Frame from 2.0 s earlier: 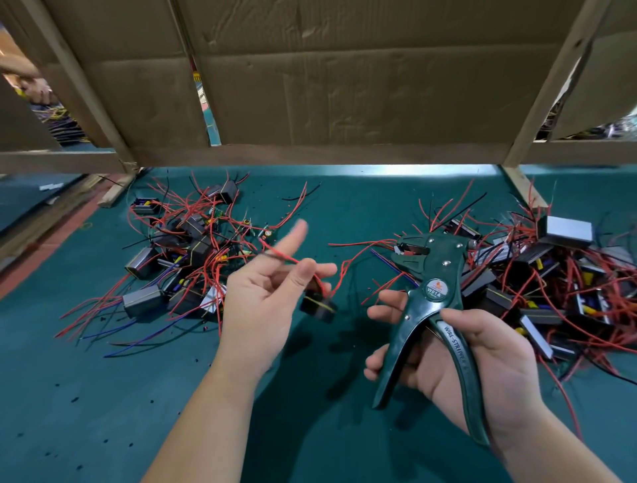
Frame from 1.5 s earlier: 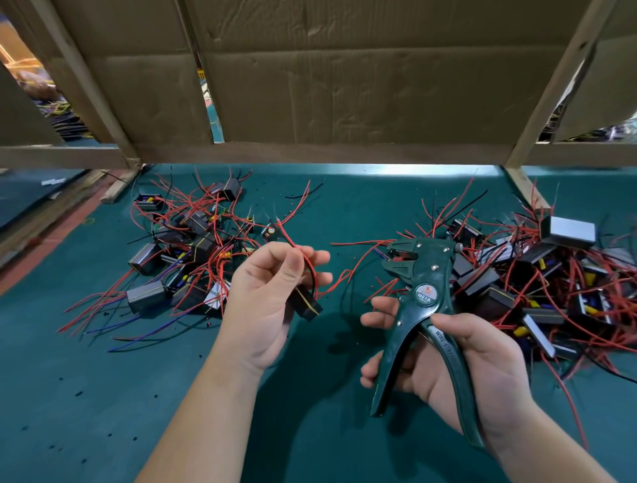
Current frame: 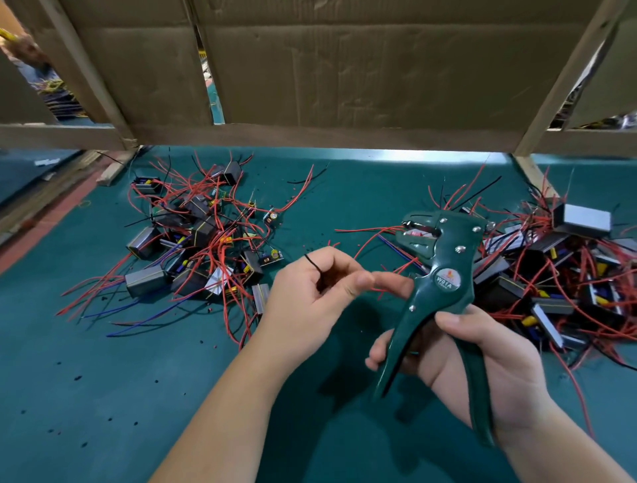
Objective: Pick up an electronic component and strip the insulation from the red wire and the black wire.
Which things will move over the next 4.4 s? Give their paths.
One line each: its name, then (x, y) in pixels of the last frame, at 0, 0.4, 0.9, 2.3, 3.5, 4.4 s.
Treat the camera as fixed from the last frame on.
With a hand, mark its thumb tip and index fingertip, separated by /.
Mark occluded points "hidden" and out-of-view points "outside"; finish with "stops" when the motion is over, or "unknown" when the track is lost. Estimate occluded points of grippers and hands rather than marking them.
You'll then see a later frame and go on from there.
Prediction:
green wire stripper: (444, 294) (466, 283) (429, 324) (442, 301) (419, 319) (435, 294)
black component with red and black wires: hidden hidden (320, 308) (312, 287) hidden hidden
left hand: (372, 274)/(368, 276) (346, 256)/(347, 259) (352, 262)/(353, 268) (302, 243)/(321, 221) (337, 273)/(336, 264) (360, 275)/(361, 284)
right hand: (437, 324)/(374, 289) (469, 311)/(402, 280) (415, 350)/(370, 345) (417, 290)/(413, 332) (383, 363)/(357, 320) (414, 332)/(362, 281)

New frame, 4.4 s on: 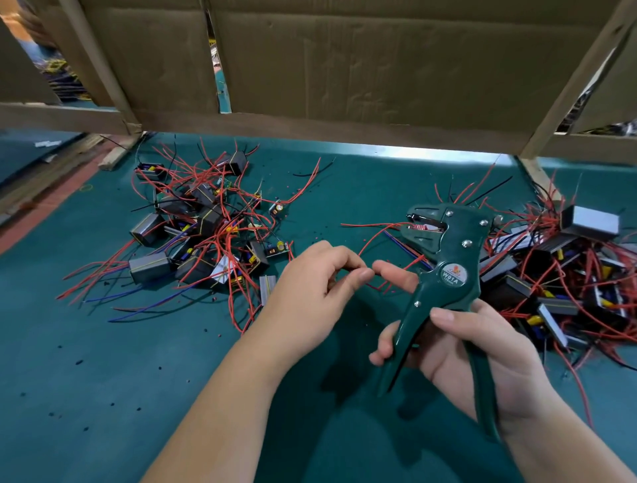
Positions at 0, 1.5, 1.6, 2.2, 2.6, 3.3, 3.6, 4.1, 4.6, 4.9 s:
green wire stripper: (450, 289) (437, 322) (436, 321) (434, 314) (467, 285) (412, 312) (404, 316) (400, 319) (436, 291) (411, 304)
black component with red and black wires: hidden (310, 315) (317, 314) (368, 311) (405, 308) (365, 316) (357, 339) (329, 330) (368, 316) (352, 322)
left hand: (370, 269)/(370, 278) (354, 259)/(357, 268) (351, 261)/(357, 267) (356, 257)/(355, 270) (340, 249)/(351, 270) (360, 240)/(383, 241) (350, 234)/(353, 242) (323, 219)/(328, 228) (385, 274)/(368, 209) (371, 259)/(366, 227)
right hand: (431, 325)/(373, 274) (417, 328)/(368, 344) (419, 327)/(372, 346) (436, 302)/(388, 342) (471, 275)/(413, 297) (390, 342)/(350, 300) (390, 357)/(343, 318) (385, 374)/(337, 335) (431, 321)/(379, 283) (394, 347)/(344, 303)

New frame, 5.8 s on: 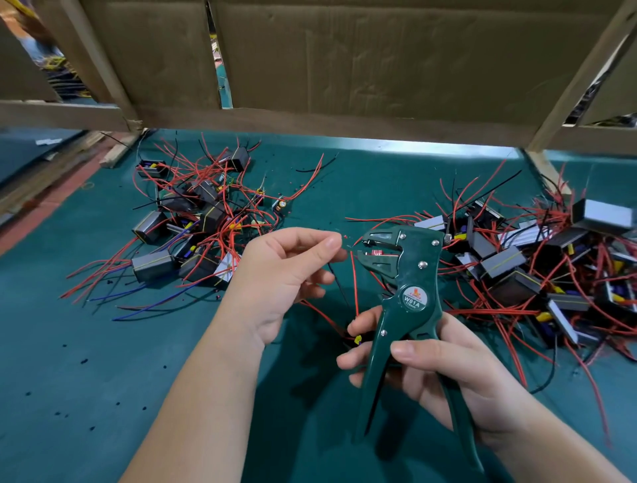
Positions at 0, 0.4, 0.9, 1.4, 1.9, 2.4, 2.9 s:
green wire stripper: (411, 312) (413, 311) (424, 300) (432, 303) (516, 278) (525, 264) (404, 269)
black component with red and black wires: (356, 339) (356, 337) (354, 320) (357, 338) (412, 316) (425, 298) hidden
left hand: (342, 243)/(345, 241) (374, 275)/(350, 237) (318, 224)/(294, 198) (235, 204)/(226, 193) (321, 224)/(326, 192) (441, 301)/(425, 261) (418, 306)/(427, 260)
right hand: (399, 368)/(349, 340) (395, 363)/(354, 327) (404, 349)/(363, 311) (435, 365)/(370, 327) (506, 304)/(421, 274) (515, 265)/(444, 256) (367, 229)/(345, 207)

